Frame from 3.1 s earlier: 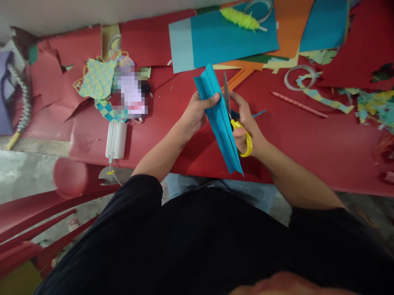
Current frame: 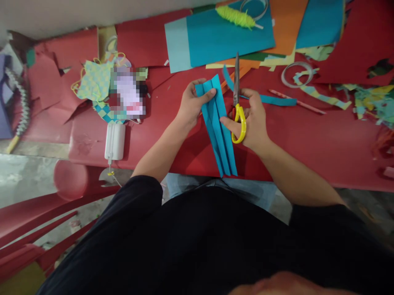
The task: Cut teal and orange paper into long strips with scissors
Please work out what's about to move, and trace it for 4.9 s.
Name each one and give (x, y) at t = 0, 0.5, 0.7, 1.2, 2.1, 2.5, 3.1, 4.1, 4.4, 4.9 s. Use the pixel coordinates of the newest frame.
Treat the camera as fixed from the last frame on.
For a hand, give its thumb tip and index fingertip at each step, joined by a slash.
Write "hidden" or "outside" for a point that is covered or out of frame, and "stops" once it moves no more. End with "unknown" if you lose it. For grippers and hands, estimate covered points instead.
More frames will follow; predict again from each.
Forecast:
yellow and red handled scissors: (237, 105) (248, 97) (255, 92) (266, 80) (256, 88) (249, 92) (220, 127) (226, 120) stops
folded teal paper sheet: (217, 127) (224, 123) (232, 125) (287, 131) (224, 59) (210, 62) (161, 51) (181, 48) (181, 47) (178, 45)
curved teal paper strip: (261, 98) (269, 84) stops
left hand: (216, 85)/(206, 83) (209, 94)/(213, 81) (213, 103)/(214, 96) (219, 114)/(215, 108) (225, 88)/(228, 89) (210, 81)/(212, 80) (159, 55)/(174, 57) (193, 66)/(186, 56) (198, 70)/(191, 56) (198, 71)/(182, 55)
right hand: (219, 120)/(234, 94) (224, 113)/(246, 86) (232, 108)/(252, 80) (248, 99)/(259, 71) (236, 105)/(249, 82) (240, 107)/(237, 96) (226, 131)/(210, 131) (230, 125)/(217, 122) (229, 124)/(217, 121) (221, 123)/(216, 121)

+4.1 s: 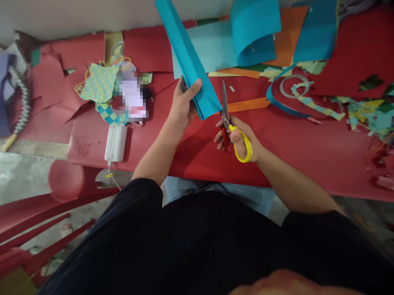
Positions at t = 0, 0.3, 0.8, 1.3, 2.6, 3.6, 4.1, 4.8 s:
yellow and red handled scissors: (228, 126) (228, 126) (229, 126) (228, 127) (225, 129) (231, 124) (231, 125) (237, 122)
folded teal paper sheet: (188, 57) (188, 56) (185, 54) (186, 57) (193, 58) (199, 61) (206, 62) (215, 68)
straight teal paper strip: hidden hidden hidden hidden hidden (229, 96) (231, 98) (239, 107)
left hand: (198, 75)/(192, 64) (203, 79)/(196, 65) (203, 80)/(188, 63) (203, 80)/(193, 67) (203, 82)/(200, 69) (212, 89)/(209, 78) (213, 92)/(210, 80) (222, 102)/(220, 86)
right hand: (232, 132)/(219, 128) (232, 131)/(219, 127) (223, 129)/(219, 127) (222, 131)/(219, 129) (223, 140)/(218, 131) (225, 129)/(220, 127) (228, 143)/(218, 119) (236, 127)/(225, 129)

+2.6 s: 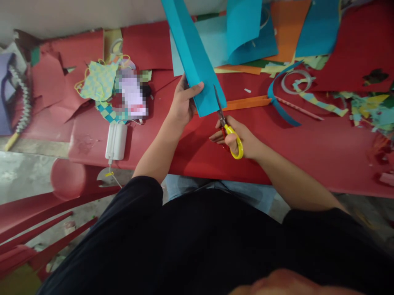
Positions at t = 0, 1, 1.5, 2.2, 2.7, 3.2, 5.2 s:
yellow and red handled scissors: (225, 126) (231, 121) (231, 122) (237, 119) (234, 119) (231, 125) (235, 123)
folded teal paper sheet: (192, 54) (198, 57) (206, 58) (215, 64) (214, 64) (207, 71) (214, 82)
straight teal paper strip: hidden (229, 93) (232, 94) (240, 103) (237, 100) (231, 107) (243, 117)
left hand: (203, 78)/(200, 65) (211, 85)/(209, 74) (213, 88)/(210, 77) (222, 98)/(220, 82) (220, 96)/(219, 87) (216, 84)/(214, 83) (224, 91)/(218, 84)
right hand: (223, 137)/(218, 129) (225, 125)/(220, 124) (229, 140)/(218, 116) (236, 123)/(225, 126) (227, 121)/(221, 112) (222, 137)/(216, 119) (231, 128)/(223, 122)

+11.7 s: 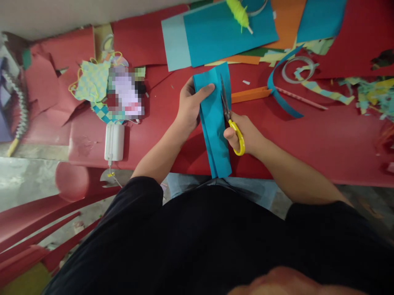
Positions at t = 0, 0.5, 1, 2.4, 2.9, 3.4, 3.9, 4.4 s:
yellow and red handled scissors: (229, 120) (231, 117) (230, 115) (244, 103) (264, 91) (277, 86) (275, 86) (273, 85)
folded teal paper sheet: (213, 121) (217, 125) (213, 127) (210, 130) (225, 119) (235, 97) (233, 94) (234, 98)
straight teal paper strip: (229, 103) (233, 105) (228, 124) (227, 158) stops
left hand: (213, 78)/(208, 81) (219, 87)/(211, 86) (217, 85)/(211, 84) (210, 72)/(213, 88) (228, 93)/(228, 88) (227, 99)/(213, 77) (212, 84)/(219, 95) unknown
right hand: (223, 132)/(218, 125) (223, 123)/(228, 126) (219, 115)/(227, 127) (220, 116)/(226, 107) (239, 97)/(242, 95) (255, 88)/(265, 81) (247, 95)/(262, 86) (245, 95)/(259, 84)

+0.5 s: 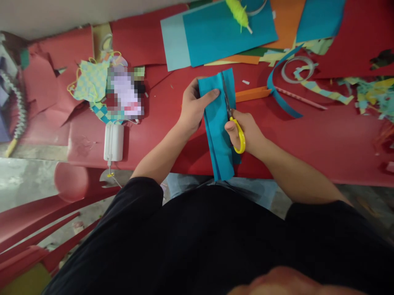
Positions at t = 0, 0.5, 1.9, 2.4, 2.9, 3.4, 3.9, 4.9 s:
yellow and red handled scissors: (231, 117) (230, 115) (244, 103) (264, 91) (277, 86) (275, 86) (273, 85) (265, 85)
folded teal paper sheet: (217, 125) (213, 127) (210, 130) (225, 119) (235, 96) (233, 94) (234, 98) (224, 92)
straight teal paper strip: (233, 105) (228, 124) (227, 158) stops
left hand: (219, 87)/(211, 86) (217, 84)/(211, 84) (210, 72)/(213, 88) (228, 93)/(228, 87) (227, 99)/(213, 77) (212, 83)/(219, 95) unknown
right hand: (223, 123)/(228, 126) (219, 115)/(227, 126) (220, 116)/(226, 107) (239, 97)/(242, 95) (255, 88)/(265, 81) (247, 95)/(262, 86) (245, 95)/(259, 84) (243, 92)/(247, 83)

